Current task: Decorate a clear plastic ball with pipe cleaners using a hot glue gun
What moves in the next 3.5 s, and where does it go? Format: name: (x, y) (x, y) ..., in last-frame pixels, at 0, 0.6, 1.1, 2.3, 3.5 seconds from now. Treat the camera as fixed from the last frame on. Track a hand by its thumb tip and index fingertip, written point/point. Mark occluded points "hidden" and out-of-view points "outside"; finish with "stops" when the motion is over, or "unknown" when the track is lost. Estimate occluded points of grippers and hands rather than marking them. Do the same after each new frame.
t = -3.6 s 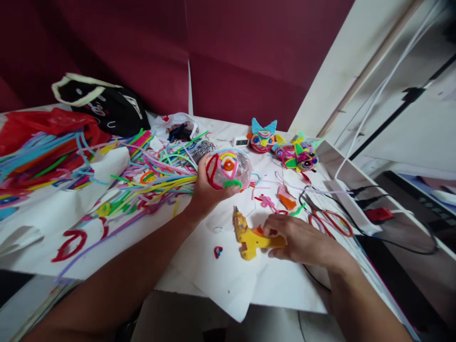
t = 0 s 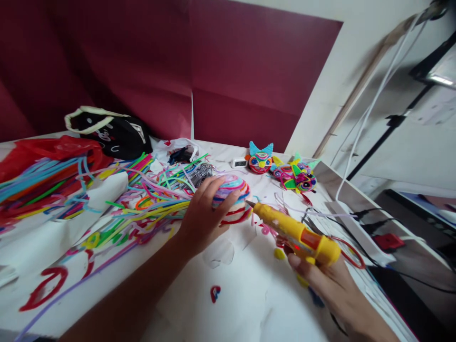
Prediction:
yellow hot glue gun: (294, 235) (303, 241) hidden (301, 243) (298, 243)
left hand: (228, 213)/(239, 194) (228, 220)/(240, 200) (226, 220)/(241, 204) stops
right hand: (290, 256)/(280, 243) (300, 261)/(290, 258) unknown

